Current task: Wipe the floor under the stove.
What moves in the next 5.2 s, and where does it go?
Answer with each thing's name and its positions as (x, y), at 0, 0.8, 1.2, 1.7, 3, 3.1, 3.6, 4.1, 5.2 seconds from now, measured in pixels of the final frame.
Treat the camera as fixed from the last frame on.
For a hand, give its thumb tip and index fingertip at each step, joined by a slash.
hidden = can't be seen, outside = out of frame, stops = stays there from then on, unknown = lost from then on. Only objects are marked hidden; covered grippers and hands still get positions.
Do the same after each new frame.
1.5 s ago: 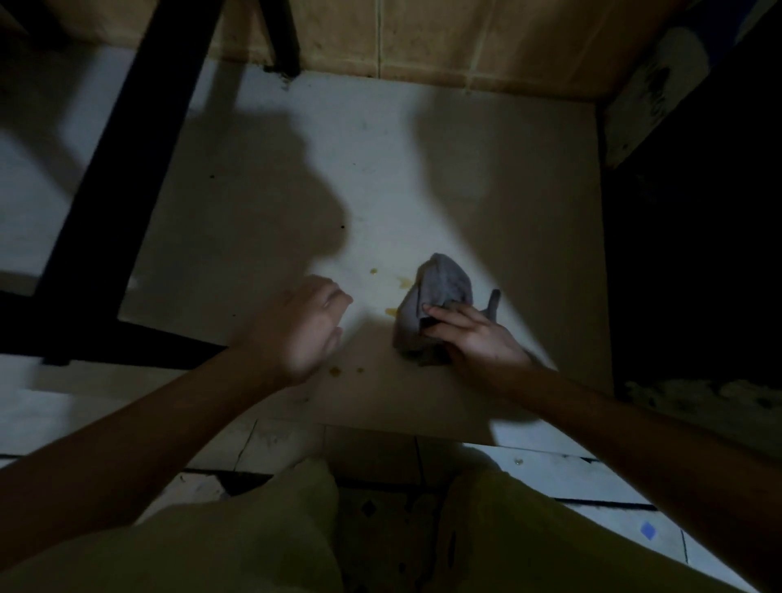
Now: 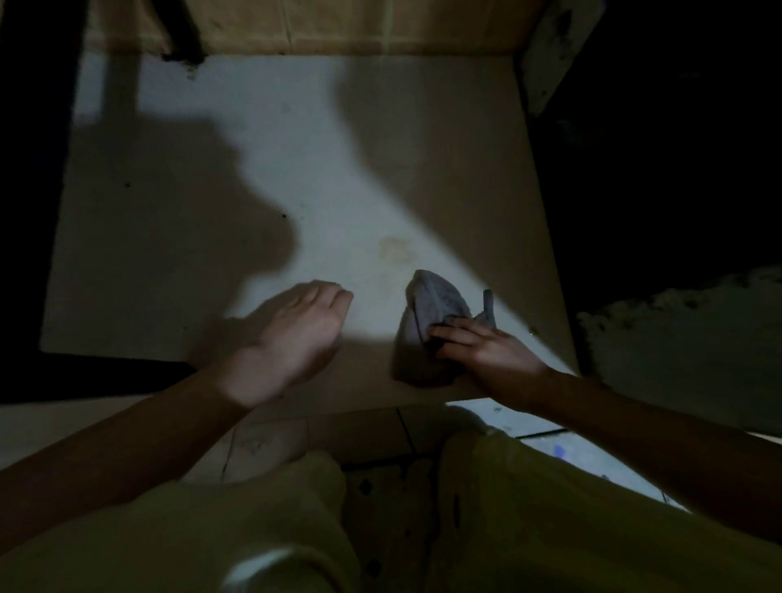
gray cleaning cloth: (434, 323) (435, 288) (343, 269) (296, 274) (454, 261) (423, 247) (367, 203) (469, 141) (312, 105)
left hand: (330, 319)/(353, 285) (308, 312)/(324, 278) (245, 331)/(256, 306) (224, 343)/(237, 314) (307, 248)/(311, 227) (293, 242)/(295, 221) (271, 239)/(269, 214) (282, 203)/(274, 194) (272, 228)/(268, 209)
right hand: (460, 364)/(429, 349) (444, 328)/(424, 308) (365, 300)/(339, 286) (313, 304)/(289, 297) (466, 285)/(446, 270) (436, 274)/(415, 260) (391, 231)/(367, 215) (480, 158)/(469, 152) (324, 131)/(308, 112)

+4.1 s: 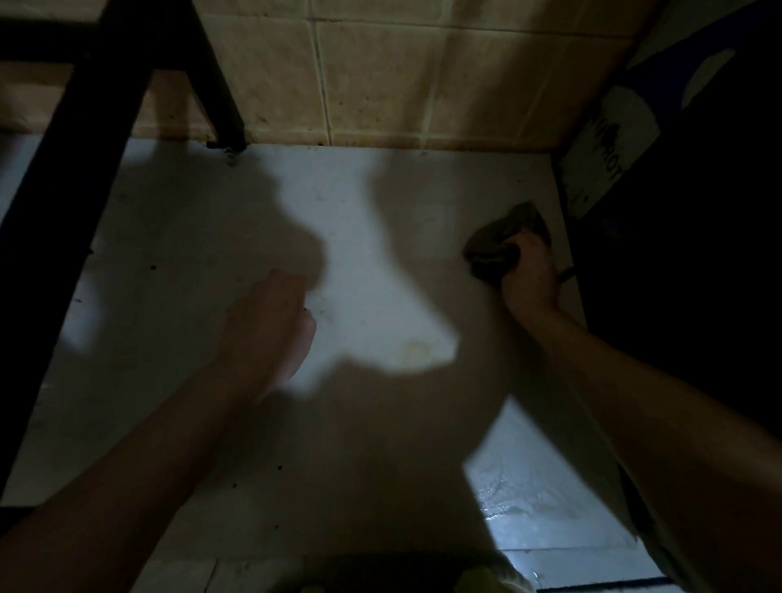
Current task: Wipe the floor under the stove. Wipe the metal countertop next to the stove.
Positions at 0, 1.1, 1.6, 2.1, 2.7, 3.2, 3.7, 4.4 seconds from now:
gray cleaning cloth: (505, 242) (345, 198) (508, 248) (488, 290) (357, 390) (336, 483) outside hidden
left hand: (303, 308)/(296, 293) (289, 328)/(289, 304) (333, 335)/(340, 310) (288, 380)/(292, 348) (212, 560)/(231, 495) outside outside unknown
right hand: (516, 261)/(504, 253) (355, 223)/(340, 203) (515, 269)/(506, 263) (482, 319)/(476, 300) (354, 431)/(344, 417) (352, 523)/(332, 509) outside unknown

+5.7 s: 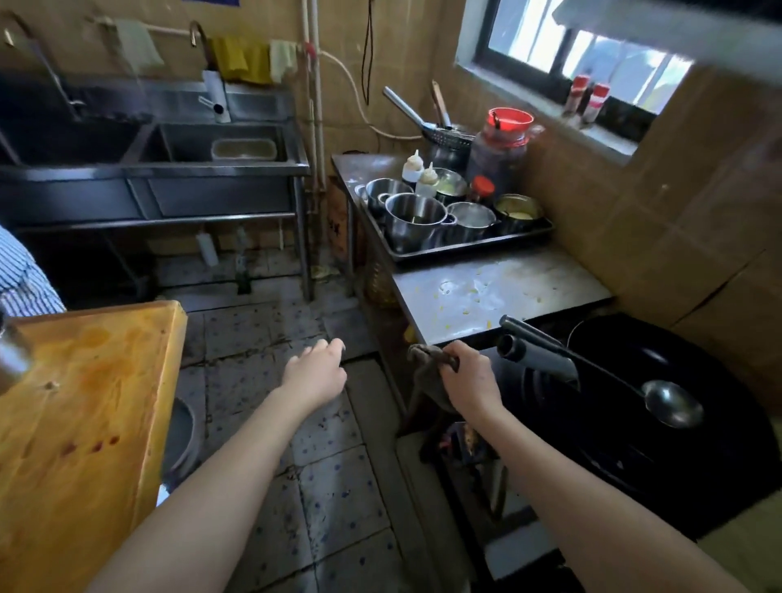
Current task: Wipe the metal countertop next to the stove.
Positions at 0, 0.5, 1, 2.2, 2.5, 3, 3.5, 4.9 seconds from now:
gray cleaning cloth: (431, 372) (456, 306) (445, 309) (466, 283) (480, 287) (427, 283) (464, 298) (533, 294)
left hand: (336, 364)/(341, 347) (378, 291)/(384, 279) (396, 257)/(403, 251) (395, 273)/(403, 274) (395, 273)/(403, 276) (371, 268)/(384, 269) (389, 271)/(399, 274) (464, 270)/(475, 270)
right hand: (446, 362)/(442, 362) (463, 302)/(462, 303) (429, 305)/(429, 304) (459, 278)/(462, 280) (472, 284)/(473, 284) (415, 281)/(417, 282) (458, 297)/(462, 296) (538, 291)/(537, 293)

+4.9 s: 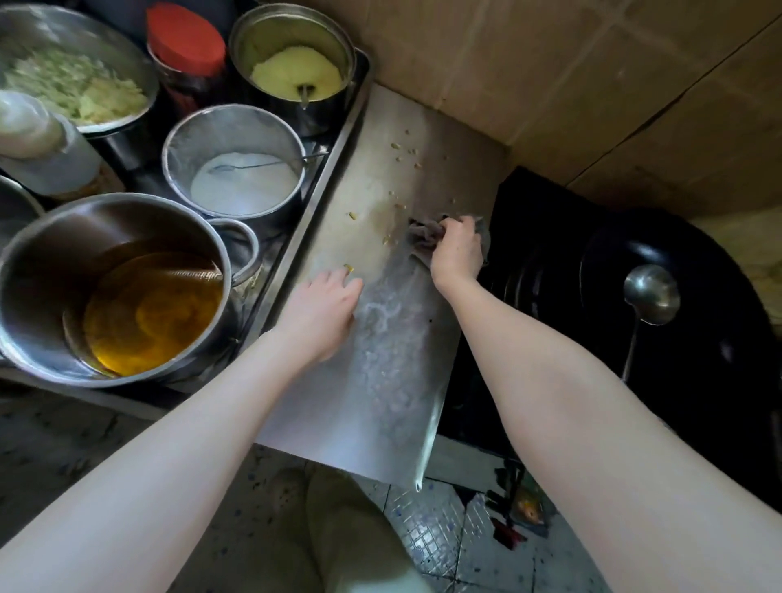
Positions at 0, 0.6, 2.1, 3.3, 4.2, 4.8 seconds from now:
gray cleaning cloth: (442, 240) (450, 186) (389, 175) (366, 304) (376, 193) (397, 141)
left hand: (343, 303)/(353, 281) (369, 257)/(374, 231) (349, 310)/(352, 278) (299, 402)/(313, 364) (337, 308)/(342, 275) (357, 263)/(354, 239)
right hand: (452, 235)/(443, 231) (459, 177)/(457, 176) (389, 178)/(382, 167) (360, 320)/(357, 301) (383, 191)/(377, 182) (400, 135)/(398, 127)

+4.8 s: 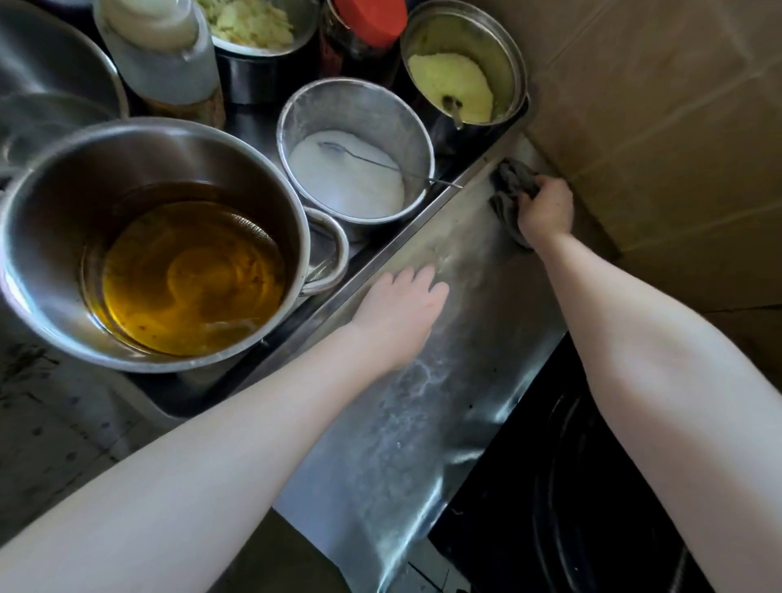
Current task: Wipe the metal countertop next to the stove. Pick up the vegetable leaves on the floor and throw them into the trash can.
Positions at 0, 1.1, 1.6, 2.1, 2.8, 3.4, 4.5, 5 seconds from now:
gray cleaning cloth: (518, 198) (482, 318) (389, 423) (354, 517) (389, 538) hidden hidden hidden
left hand: (425, 311)/(434, 284) (327, 415)/(351, 375) (244, 483)/(281, 447) (280, 520)/(318, 487) outside outside outside outside
right hand: (524, 193)/(523, 183) (479, 320)/(480, 307) (382, 431)/(390, 400) (361, 530)/(395, 479) outside outside outside outside

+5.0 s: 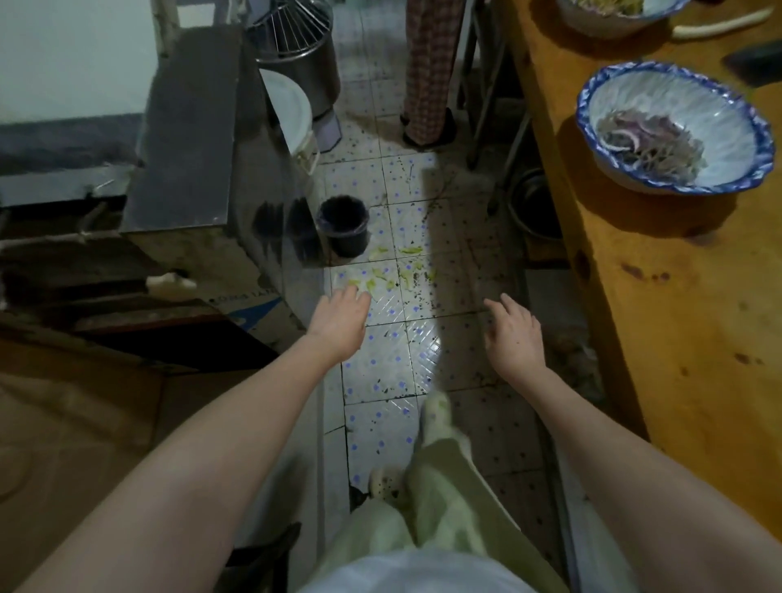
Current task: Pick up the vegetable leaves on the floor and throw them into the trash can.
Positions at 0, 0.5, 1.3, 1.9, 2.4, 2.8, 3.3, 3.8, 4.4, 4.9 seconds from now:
small green vegetable leaf: (354, 282) (354, 282) (354, 282) (354, 282) (354, 282) (354, 282) (358, 289) (378, 284) (378, 286) (365, 281)
left hand: (358, 320)/(363, 297) (371, 237)/(371, 222) (360, 225)/(360, 213) (362, 272)/(362, 265) (349, 280)/(350, 271) (348, 281)/(350, 272) (347, 289)/(350, 285) (376, 283)/(372, 279) (366, 292)/(371, 283) (351, 287)/(357, 279)
right hand: (490, 328)/(489, 296) (457, 223)/(456, 207) (423, 216)/(420, 206) (414, 256)/(409, 244) (408, 259)/(405, 249) (407, 269)/(401, 261) (407, 277)/(397, 269) (412, 273)/(406, 265) (408, 276)/(400, 269) (391, 287)/(387, 285)

